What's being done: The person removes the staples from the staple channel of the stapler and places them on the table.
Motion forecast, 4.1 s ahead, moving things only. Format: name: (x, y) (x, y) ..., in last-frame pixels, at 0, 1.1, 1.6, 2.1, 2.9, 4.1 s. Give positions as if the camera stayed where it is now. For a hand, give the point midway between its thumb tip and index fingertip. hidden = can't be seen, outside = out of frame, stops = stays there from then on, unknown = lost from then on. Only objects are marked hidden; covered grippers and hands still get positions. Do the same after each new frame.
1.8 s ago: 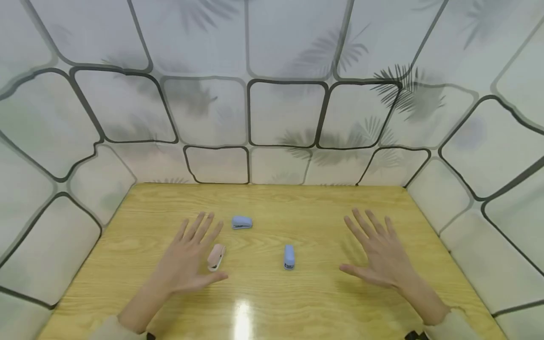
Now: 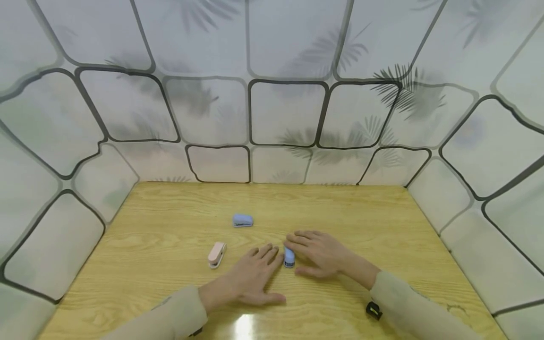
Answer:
blue mini stapler: (289, 257) (298, 260) (308, 252) (314, 247) stops
left hand: (285, 274) (293, 264) (301, 255) (305, 250) stops
right hand: (290, 255) (303, 257) (313, 252) (319, 247) (313, 247) (313, 246)

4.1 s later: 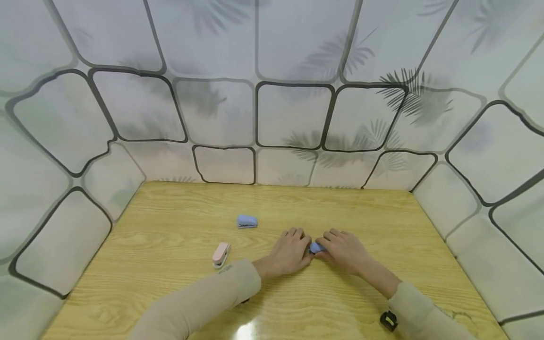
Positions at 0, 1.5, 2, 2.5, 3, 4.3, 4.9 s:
blue mini stapler: (316, 247) (327, 249) (327, 245) (326, 246) (324, 246) (312, 250) (315, 252)
right hand: (317, 248) (341, 242) (341, 237) (342, 235) (333, 237) (317, 247) (324, 245)

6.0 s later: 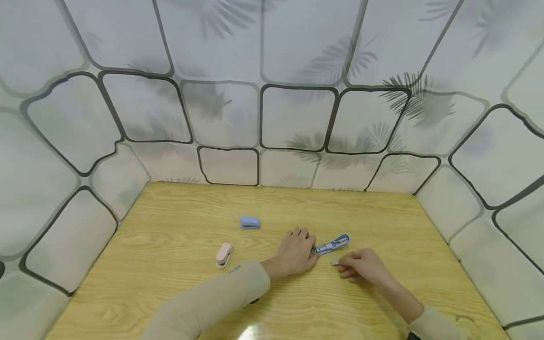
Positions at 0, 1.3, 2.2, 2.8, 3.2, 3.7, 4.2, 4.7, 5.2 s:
blue mini stapler: (250, 223) (250, 223) (250, 223) (252, 222) (251, 222) (256, 227) (266, 236) (278, 247) (279, 251)
left hand: (314, 252) (297, 245) (250, 223) (245, 222) (243, 221) (249, 228) (259, 237) (270, 249) (270, 255)
right hand: (338, 261) (321, 244) (266, 230) (260, 223) (258, 224) (264, 228) (274, 236) (285, 247) (281, 249)

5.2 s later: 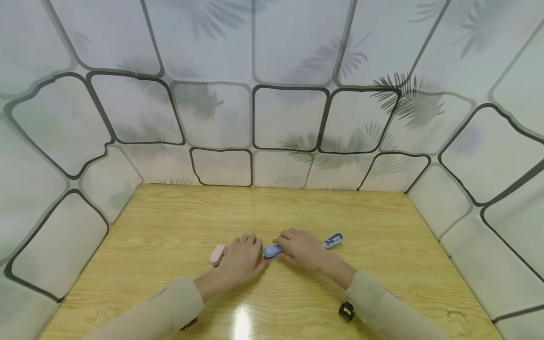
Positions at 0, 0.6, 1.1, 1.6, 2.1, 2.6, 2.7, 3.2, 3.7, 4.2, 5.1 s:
blue mini stapler: (273, 251) (271, 251) (274, 250) (278, 249) (284, 244) (286, 242) (286, 242) (285, 243) (277, 247) stops
right hand: (275, 249) (271, 253) (276, 246) (283, 241) (292, 235) (296, 229) (297, 227) (293, 229) (281, 242) (278, 245) (276, 246)

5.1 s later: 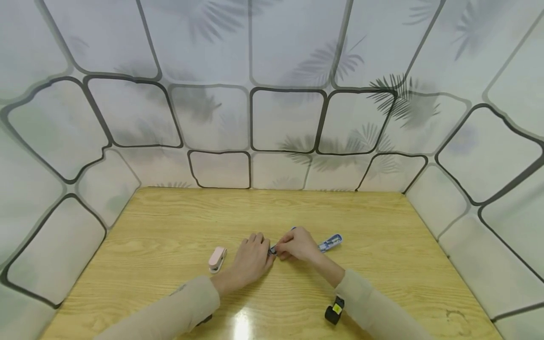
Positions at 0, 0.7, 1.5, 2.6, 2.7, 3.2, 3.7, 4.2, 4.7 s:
blue mini stapler: (274, 249) (285, 243) (285, 243) (291, 235) stops
strip of metal staples: hidden (290, 243) (283, 267) stops
left hand: (269, 253) (270, 255) (270, 255) (251, 253) (244, 254) (218, 259) (213, 266) (216, 263) (221, 262)
right hand: (276, 248) (286, 247) (285, 263) (274, 252) (269, 251) (247, 255) (229, 254) (223, 254) (227, 253)

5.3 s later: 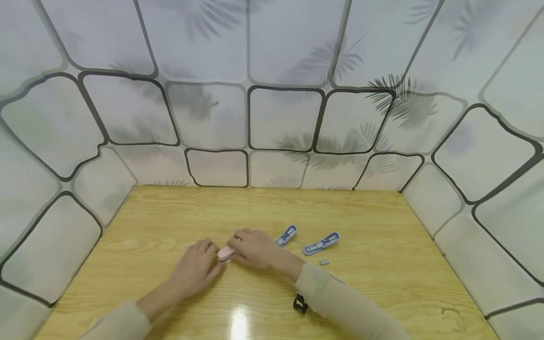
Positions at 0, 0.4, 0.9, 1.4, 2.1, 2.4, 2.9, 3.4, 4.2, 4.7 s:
pink mini stapler: (225, 254) (224, 255) (226, 251) (227, 249) (229, 247) (232, 248) (234, 248) (237, 244) stops
right hand: (230, 251) (227, 254) (229, 248) (229, 246) (234, 242) (237, 239) (243, 234) (248, 233) (251, 231) (246, 242)

